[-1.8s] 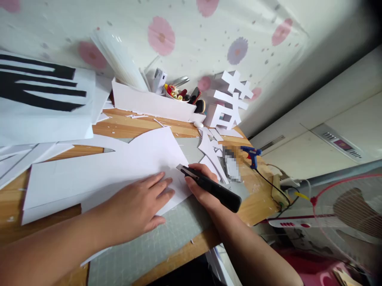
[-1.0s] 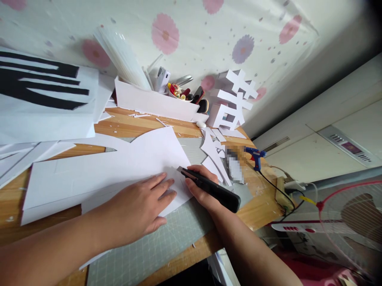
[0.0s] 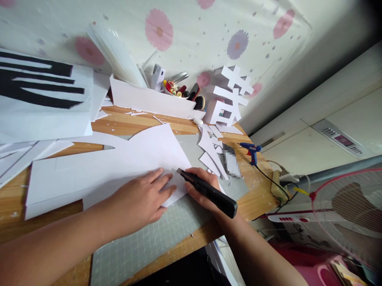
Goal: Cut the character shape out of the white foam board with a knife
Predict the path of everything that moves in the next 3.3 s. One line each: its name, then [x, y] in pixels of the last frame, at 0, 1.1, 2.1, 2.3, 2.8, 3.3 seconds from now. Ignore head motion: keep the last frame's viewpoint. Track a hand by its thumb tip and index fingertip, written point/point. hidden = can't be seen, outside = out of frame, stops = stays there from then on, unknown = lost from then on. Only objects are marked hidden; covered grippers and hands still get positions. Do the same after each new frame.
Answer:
black utility knife: [208, 191] [221, 214] [218, 182] [208, 180] [207, 180] [206, 183]
right hand: [186, 185]/[184, 176] [195, 203]/[192, 192] [193, 173]/[195, 166] [184, 172]/[185, 164] [184, 174]/[185, 166] [184, 176]/[183, 169]

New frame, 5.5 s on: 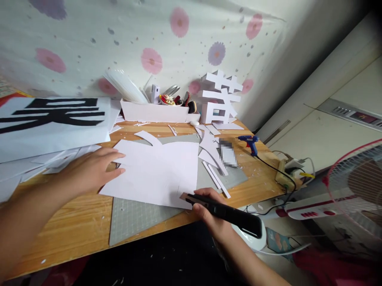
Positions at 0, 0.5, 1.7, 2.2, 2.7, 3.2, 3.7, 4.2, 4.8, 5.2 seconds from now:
black utility knife: [222, 211] [215, 200] [226, 171] [224, 170] [215, 181] [197, 189] [200, 176] [183, 173] [180, 177] [181, 180]
large white foam board: [152, 172] [158, 171] [148, 163] [145, 163] [158, 176] [157, 178] [155, 177] stops
left hand: [119, 159]/[120, 156] [139, 164]/[140, 152] [133, 155]/[128, 146] [127, 144]/[121, 142] [139, 155]/[139, 143] [144, 165]/[145, 148] [147, 180]/[155, 167] [144, 182]/[151, 174] [142, 183]/[153, 175] [141, 176]/[153, 176]
right hand: [193, 205]/[193, 197] [188, 200]/[189, 191] [209, 168]/[206, 167] [221, 162]/[208, 169] [212, 175]/[197, 182] [194, 189]/[179, 198] [175, 176]/[178, 169] [159, 174]/[161, 168] [158, 175]/[158, 170] [159, 177]/[160, 172]

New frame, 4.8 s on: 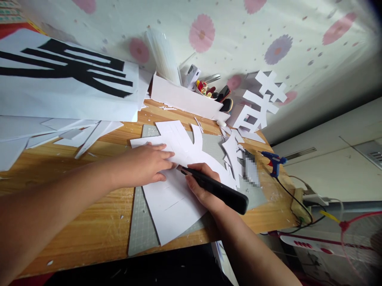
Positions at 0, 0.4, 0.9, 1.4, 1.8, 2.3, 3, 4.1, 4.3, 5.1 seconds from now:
black utility knife: [214, 188] [214, 191] [216, 200] [219, 206] [223, 214] [231, 223] [218, 183] [213, 194] [213, 197] [217, 203]
left hand: [161, 177]/[172, 170] [161, 169]/[171, 171] stops
right hand: [187, 178]/[187, 171] [188, 180]/[188, 174] [189, 186]/[190, 179] [193, 192]/[191, 185] [195, 197]/[194, 190] [200, 206]/[197, 199] [189, 175]/[191, 168] [186, 180]/[187, 175] [187, 182]/[187, 176] [190, 188]/[189, 183]

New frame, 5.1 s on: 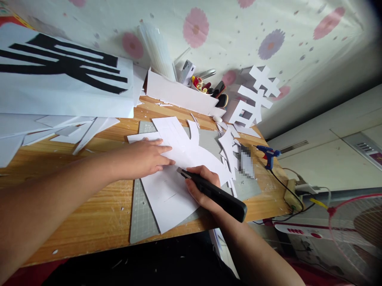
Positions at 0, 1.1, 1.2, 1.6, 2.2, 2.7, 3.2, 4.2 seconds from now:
black utility knife: [213, 193] [225, 212] [227, 214] [237, 228] [247, 240] [227, 180] [211, 178] [208, 181]
right hand: [188, 181]/[186, 175] [197, 197]/[194, 191] [199, 200]/[196, 194] [204, 210]/[200, 203] [211, 219]/[205, 211] [195, 172]/[197, 163] [185, 170]/[186, 163] [184, 173]/[183, 167]

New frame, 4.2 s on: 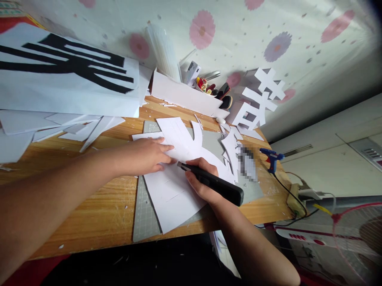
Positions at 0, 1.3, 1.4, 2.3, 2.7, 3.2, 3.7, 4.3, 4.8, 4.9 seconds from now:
black utility knife: [211, 182] [246, 218] [247, 217] [213, 150] [212, 146] stops
left hand: [161, 166]/[170, 166] [152, 158]/[173, 163] [153, 159]/[172, 163] [156, 170]/[171, 165] [156, 171]/[171, 165] [157, 173]/[170, 166] [155, 172]/[170, 165] stops
right hand: [187, 173]/[186, 167] [210, 206]/[207, 201] [210, 206]/[206, 201] [192, 153]/[189, 147] [190, 148]/[196, 152] [185, 150]/[192, 154] stops

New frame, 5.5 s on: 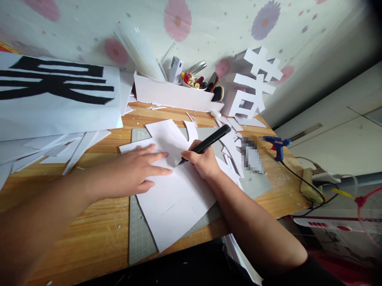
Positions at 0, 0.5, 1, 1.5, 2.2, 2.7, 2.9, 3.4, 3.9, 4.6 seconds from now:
black utility knife: [205, 144] [208, 145] [211, 147] [215, 165] [212, 175] [212, 192] [214, 195] [219, 205] [223, 212] [230, 221]
left hand: [150, 181]/[169, 175] [147, 179]/[168, 173] [147, 180]/[169, 171] [148, 180]/[171, 171] [150, 180]/[171, 172] [154, 180]/[170, 172] [155, 182]/[172, 171] [155, 182]/[175, 170] stops
right hand: [180, 152]/[191, 155] [182, 151]/[192, 155] [187, 145]/[194, 150] [187, 163]/[193, 162] [184, 168]/[190, 166] [186, 181]/[190, 180] [187, 183]/[193, 184] [190, 189]/[196, 190] [195, 195]/[200, 197] [202, 200]/[204, 201]

